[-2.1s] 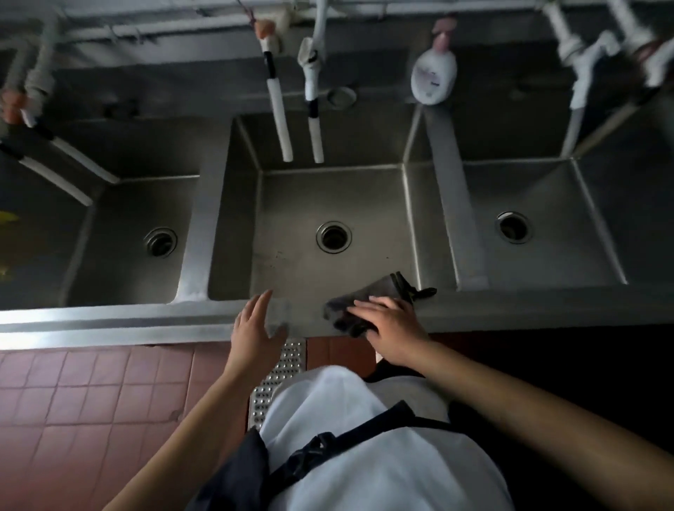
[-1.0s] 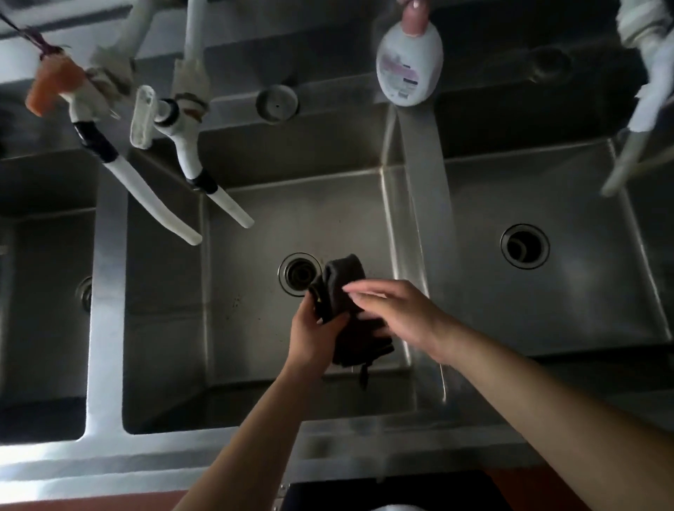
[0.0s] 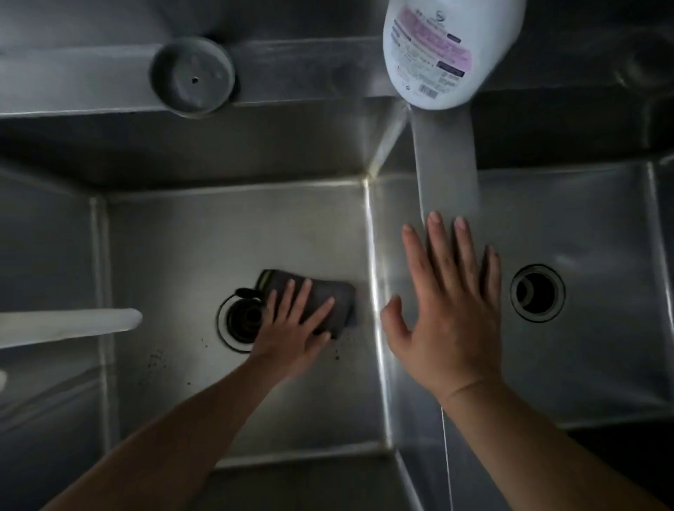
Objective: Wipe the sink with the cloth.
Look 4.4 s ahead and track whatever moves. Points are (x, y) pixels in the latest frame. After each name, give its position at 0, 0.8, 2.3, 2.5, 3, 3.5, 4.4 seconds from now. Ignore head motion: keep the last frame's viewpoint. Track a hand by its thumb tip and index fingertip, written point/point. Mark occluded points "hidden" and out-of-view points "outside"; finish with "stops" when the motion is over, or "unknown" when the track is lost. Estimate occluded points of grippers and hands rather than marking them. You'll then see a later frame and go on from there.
dark gray cloth: (307, 300) (332, 207) (338, 250) (346, 321) (259, 403) (338, 405) (194, 484)
left hand: (325, 329)/(324, 295) (363, 224)/(356, 194) (366, 275)/(366, 247) (364, 356)/(371, 323) (239, 448)/(249, 431) (319, 454)/(347, 441) (193, 470)/(195, 420)
right hand: (396, 296)/(417, 224) (402, 296)/(415, 234) (400, 295)/(409, 239) (403, 295)/(409, 241) outside/(346, 497) outside/(354, 485) outside/(342, 479)

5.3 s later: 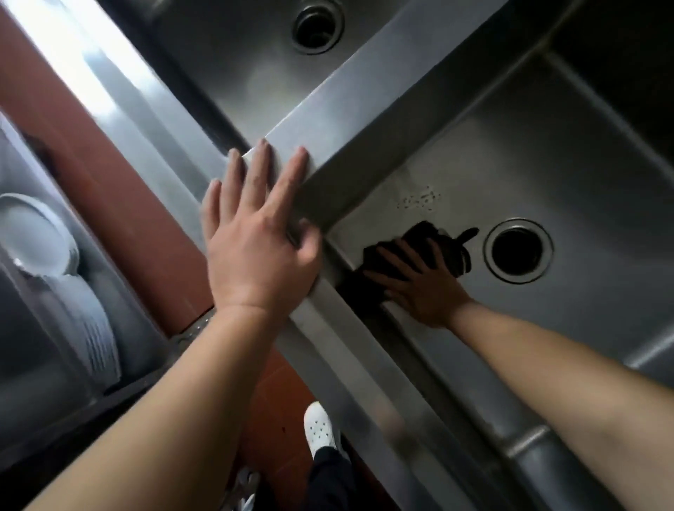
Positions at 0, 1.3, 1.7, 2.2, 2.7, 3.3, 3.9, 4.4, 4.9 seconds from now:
dark gray cloth: (413, 258) (411, 219) (456, 191) (413, 255) (407, 260) (519, 116) (552, 85) (638, 228) (518, 188)
left hand: (308, 220)/(297, 146) (312, 231)/(298, 150) (310, 226)/(296, 149) (310, 230)/(296, 152) (323, 237)/(303, 157) (507, 31)/outside (493, 54)/outside (483, 46)/outside (472, 56)/outside
right hand: (390, 294)/(375, 275) (370, 227)/(377, 201) (422, 217)/(415, 196) (383, 281)/(374, 248) (389, 298)/(393, 261) (469, 138)/(505, 102) (514, 109)/(558, 65) (558, 241)/(631, 243) (483, 203)/(506, 181)

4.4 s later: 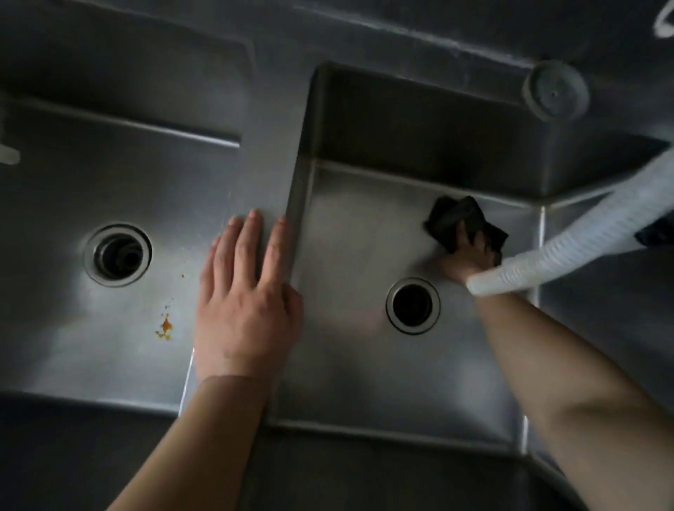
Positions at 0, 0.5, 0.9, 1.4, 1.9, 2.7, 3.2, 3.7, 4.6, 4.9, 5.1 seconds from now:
dark gray cloth: (463, 224) (378, 273) (499, 304) (475, 312) (407, 205) (360, 195) (374, 195) (515, 251) (398, 400) (389, 419) (393, 447)
left hand: (282, 284)/(269, 218) (279, 287)/(272, 221) (280, 293)/(278, 220) (274, 289)/(274, 218) (271, 284)/(271, 217) (273, 276)/(271, 216) (274, 276)/(273, 215) (287, 295)/(286, 249) outside outside outside
right hand: (429, 268)/(467, 230) (365, 303)/(366, 271) (472, 336)/(487, 299) (446, 339)/(463, 304) (366, 237)/(396, 202) (318, 205)/(337, 177) (353, 208)/(368, 186) (486, 274)/(505, 248) (411, 425)/(385, 408) (402, 431)/(380, 416) (408, 444)/(379, 442)

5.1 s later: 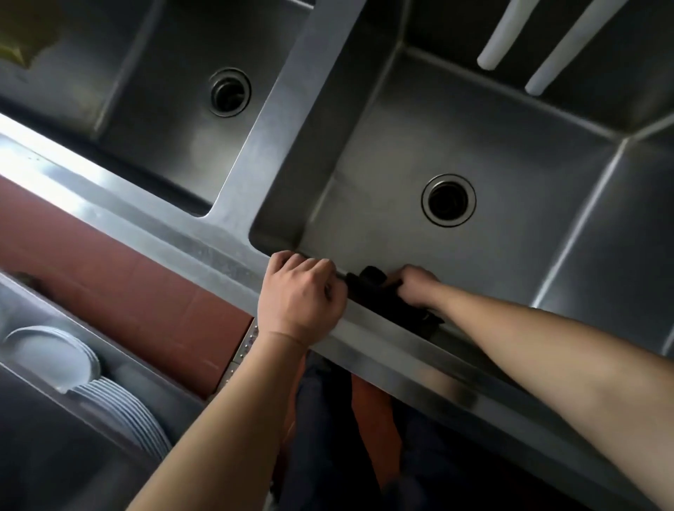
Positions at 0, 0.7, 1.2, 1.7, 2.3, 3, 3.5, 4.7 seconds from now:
dark gray cloth: (388, 293) (348, 312) outside (156, 302) (213, 228) outside outside outside
left hand: (326, 280)/(322, 289) (267, 338)/(296, 247) outside (104, 291)/(96, 246) (152, 227)/(167, 203) (164, 193)/(176, 199) (173, 175)/(174, 185) unknown
right hand: (401, 293)/(378, 288) (370, 321)/(334, 299) (38, 399)/(41, 307) (222, 296)/(214, 286) (154, 289)/(177, 221) (287, 18)/outside outside outside

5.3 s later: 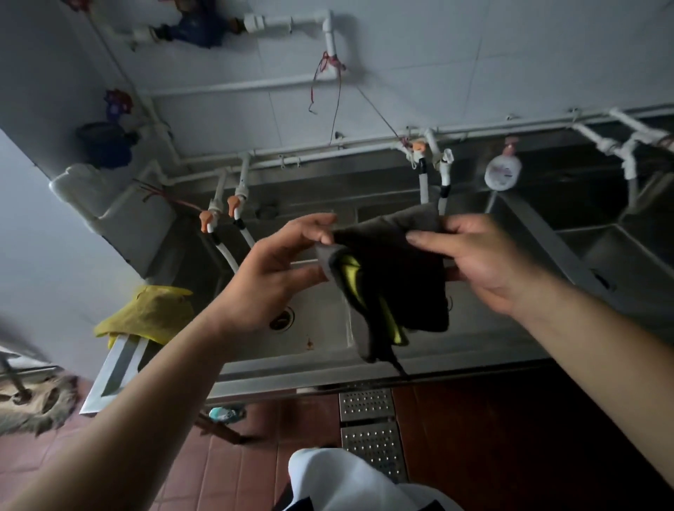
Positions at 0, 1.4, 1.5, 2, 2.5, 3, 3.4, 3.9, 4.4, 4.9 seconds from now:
dark gray cloth: (388, 279) (304, 257) (295, 254) (291, 278) (284, 303) (282, 276) (289, 283) (309, 285) (318, 278) (320, 265)
left hand: (341, 265)/(340, 243) (307, 255)/(315, 240) (296, 260)/(305, 238) (293, 287)/(294, 265) (275, 302)/(276, 283) (278, 286)/(281, 271) (296, 286)/(286, 279) (316, 286)/(314, 274) (325, 279)/(323, 269) (329, 271)/(328, 258)
right hand: (408, 240)/(401, 236) (308, 243)/(304, 236) (294, 246)/(292, 238) (298, 269)/(290, 268) (308, 260)/(312, 259) (333, 256)/(338, 242) stops

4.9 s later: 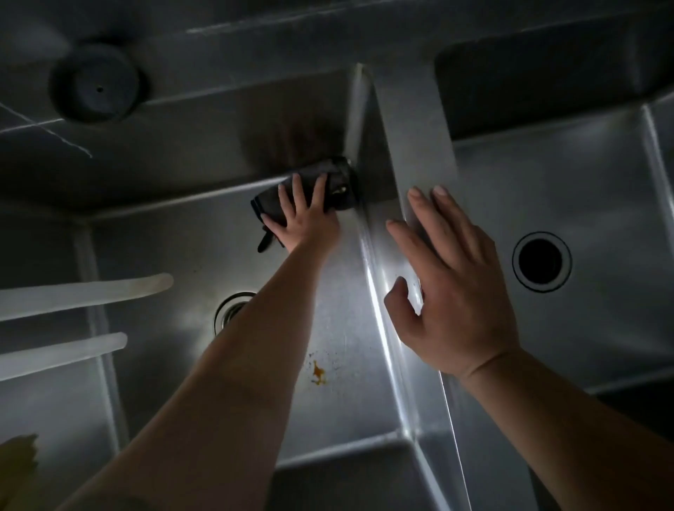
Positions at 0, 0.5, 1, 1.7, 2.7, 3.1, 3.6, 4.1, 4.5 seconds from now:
dark gray cloth: (305, 195) (310, 198) (311, 196) (335, 299) (259, 412) (365, 402) (321, 396) (253, 476) (251, 419)
left hand: (330, 211)/(321, 175) (352, 207)/(344, 169) (342, 210)/(345, 163) (354, 321)/(365, 278) (259, 453)/(296, 425) (348, 443)/(390, 435) (321, 441)/(354, 419) (246, 478)/(228, 419) outside
right hand: (399, 279)/(394, 223) (400, 282)/(395, 226) (401, 281)/(394, 235) (399, 271)/(395, 204) outside/(440, 442) outside/(434, 439) outside/(424, 444) outside (220, 471)/(248, 404)

